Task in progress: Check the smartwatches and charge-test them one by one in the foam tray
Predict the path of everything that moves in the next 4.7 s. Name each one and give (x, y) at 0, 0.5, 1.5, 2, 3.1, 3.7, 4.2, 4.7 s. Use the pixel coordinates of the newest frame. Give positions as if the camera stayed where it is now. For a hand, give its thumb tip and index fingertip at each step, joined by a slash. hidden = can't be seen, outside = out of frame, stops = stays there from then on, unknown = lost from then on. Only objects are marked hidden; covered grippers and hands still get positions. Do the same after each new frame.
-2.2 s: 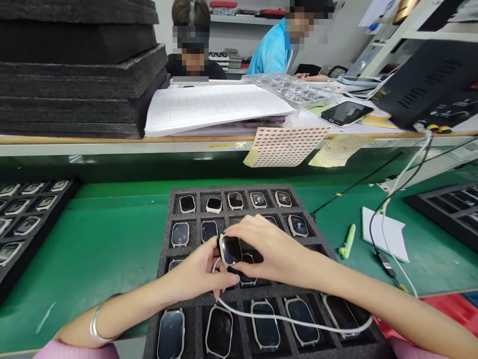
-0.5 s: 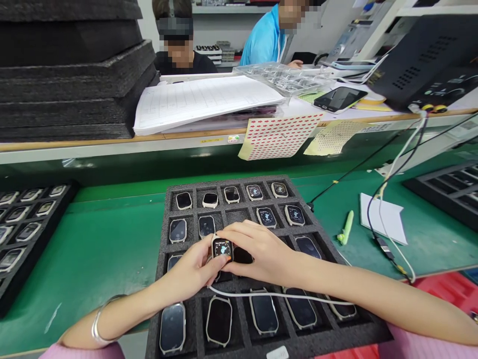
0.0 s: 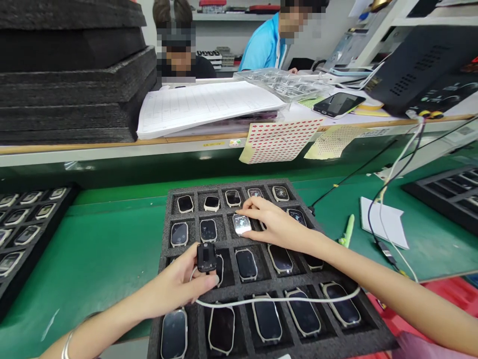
black charging puck with white cable: (206, 257) (202, 251) hidden hidden hidden hidden (180, 274) (179, 270)
silver smartwatch: (208, 230) (207, 228) (200, 254) (201, 255) (194, 251) (201, 256) (207, 227) (202, 231)
left hand: (219, 272)/(222, 255) (215, 264)/(215, 250) (211, 257)/(212, 251) (213, 257)/(214, 253) (203, 252)/(210, 267) (217, 268)/(213, 263) (185, 279)/(191, 287) (195, 287)/(196, 268)
right hand: (244, 231)/(236, 211) (210, 237)/(210, 223) (203, 268)/(197, 250) (204, 272)/(197, 250) (204, 241)/(191, 236) (206, 265)/(195, 248) (210, 233)/(200, 216) (178, 232)/(177, 222)

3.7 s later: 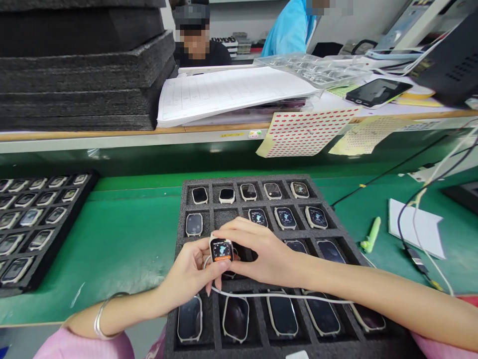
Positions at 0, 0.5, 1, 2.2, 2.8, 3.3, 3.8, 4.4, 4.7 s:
black charging puck with white cable: hidden (199, 265) (198, 261) hidden hidden (202, 299) (194, 286) hidden hidden
silver smartwatch: (221, 250) (225, 221) (220, 226) stops
silver smartwatch: (193, 224) (193, 224) (193, 218) (196, 291) (200, 288) (193, 222) (192, 226) stops
silver smartwatch: hidden hidden hidden (187, 264) (187, 264) (187, 264) (183, 257) (192, 306) (193, 304)
left hand: (236, 263)/(231, 257) (204, 271)/(209, 279) (216, 280)/(215, 261) (212, 293)/(217, 281) (213, 287)/(217, 267) (219, 355)/(223, 292) (212, 334)/(208, 283) (214, 319)/(213, 282) (209, 306)/(212, 291)
right hand: (224, 259)/(213, 241) (227, 227)/(217, 210) (194, 224)/(193, 214) (203, 308)/(185, 280) (208, 307)/(191, 276) (196, 231)/(188, 208) (203, 247)/(191, 248) (210, 308)/(194, 287) (207, 317)/(193, 290)

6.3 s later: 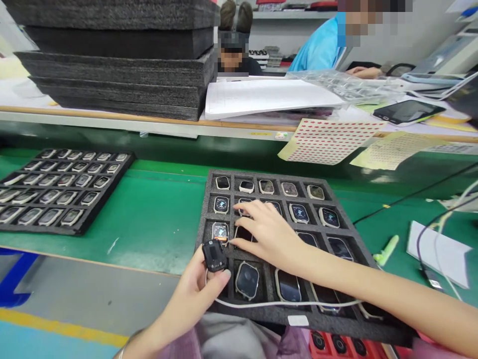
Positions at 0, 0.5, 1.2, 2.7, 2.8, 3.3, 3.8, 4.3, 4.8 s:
black charging puck with white cable: (214, 255) (231, 255) hidden (231, 258) (234, 259) (258, 263) (259, 265) hidden hidden
silver smartwatch: (243, 237) (245, 239) (235, 262) (242, 241) stops
silver smartwatch: hidden hidden hidden (275, 244) (275, 244) (276, 239) (275, 245) (266, 272) (263, 282)
left hand: (229, 266)/(227, 247) (249, 273)/(245, 264) (244, 266)/(242, 257) (248, 275)/(242, 253) (252, 278)/(246, 258) (281, 292)/(272, 270) (280, 294)/(272, 270) (286, 299)/(277, 268) (277, 288)/(274, 282)
right hand: (232, 242)/(234, 230) (249, 247)/(249, 234) (240, 268)/(235, 253) (269, 247)/(267, 237) (277, 252)/(277, 240) (279, 246)/(277, 240) (283, 256)/(276, 239) (278, 287)/(263, 265) (270, 292)/(253, 268)

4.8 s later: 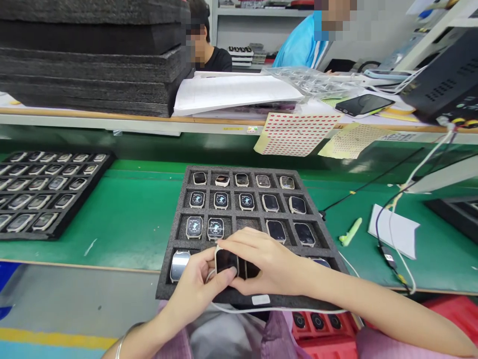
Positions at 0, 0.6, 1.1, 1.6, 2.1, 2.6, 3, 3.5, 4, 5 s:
black charging puck with white cable: hidden hidden (231, 259) (258, 266) (250, 265) hidden hidden hidden hidden (265, 277)
silver smartwatch: (227, 262) (226, 262) (250, 231) stops
silver smartwatch: (276, 230) (276, 230) (276, 232) (276, 233) (267, 268) (254, 272) (257, 278) (262, 282) (265, 286) (289, 239)
left hand: (237, 266)/(238, 262) (236, 267)/(239, 257) (247, 284)/(242, 265) (273, 293)/(270, 269) (273, 288)/(268, 262) (267, 280)/(264, 270) (266, 287)/(266, 276) (270, 291)/(271, 279) (269, 293)/(271, 279) (284, 302)/(279, 283)
right hand: (233, 271)/(216, 250) (230, 280)/(218, 244) (252, 242)/(244, 218) (280, 243)/(277, 227) (276, 277)/(264, 251) (253, 286)/(244, 260) (256, 295)/(248, 266) (262, 299)/(255, 270) (262, 303)/(257, 270) (310, 249)/(302, 232)

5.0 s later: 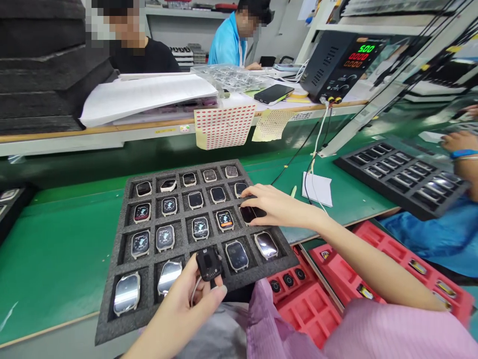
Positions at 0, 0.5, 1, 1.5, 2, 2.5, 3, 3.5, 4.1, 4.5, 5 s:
black charging puck with white cable: (209, 263) (218, 253) hidden hidden hidden hidden (220, 263) (219, 261) (219, 258) (216, 256) (202, 256)
silver smartwatch: (249, 212) (239, 235) (215, 259) (216, 263) (218, 265) (221, 265) (250, 210) stops
silver smartwatch: (266, 245) (266, 245) (266, 245) (266, 245) (266, 245) (266, 245) (266, 245) (267, 246) (241, 254) (241, 257) (210, 259)
left hand: (224, 279)/(224, 263) (238, 276)/(231, 254) (228, 258)/(226, 252) (226, 264)/(226, 249) (229, 267)/(230, 245) (230, 268)/(233, 255) (238, 281)/(234, 258) (237, 284)/(234, 266) (236, 287)/(232, 262) (232, 279)/(228, 256) (224, 271)/(223, 254)
right hand: (252, 222)/(245, 210) (245, 248)/(232, 223) (219, 274)/(208, 250) (219, 284)/(209, 252) (222, 287)/(210, 253) (224, 287)/(211, 255) (258, 221)/(247, 201) (273, 256)/(261, 238) (245, 262)/(242, 243) (241, 260)/(238, 248) (226, 274)/(206, 256)

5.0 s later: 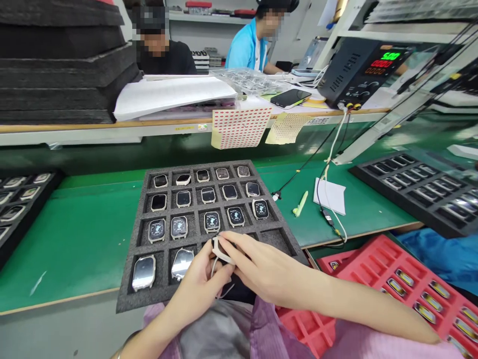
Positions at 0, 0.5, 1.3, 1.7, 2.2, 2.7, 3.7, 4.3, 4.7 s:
silver smartwatch: (223, 249) (235, 266) (224, 257) (225, 262) (232, 265) (236, 265) hidden (267, 239) (267, 239)
silver smartwatch: hidden hidden hidden hidden hidden hidden (244, 250) (208, 252) (205, 261)
left hand: (236, 262)/(234, 247) (240, 269)/(243, 262) (236, 260)/(237, 258) (238, 265)/(238, 264) (240, 270)/(242, 264) (244, 272)/(246, 262) (219, 268)/(219, 254) (218, 269)/(220, 245) (216, 266)/(219, 256)
right hand: (238, 264)/(220, 246) (236, 273)/(227, 251) (218, 280)/(221, 247) (228, 286)/(220, 246) (231, 285)/(226, 251) (234, 286)/(228, 254) (251, 260)/(241, 242) (215, 260)/(200, 244) (209, 274)/(198, 252)

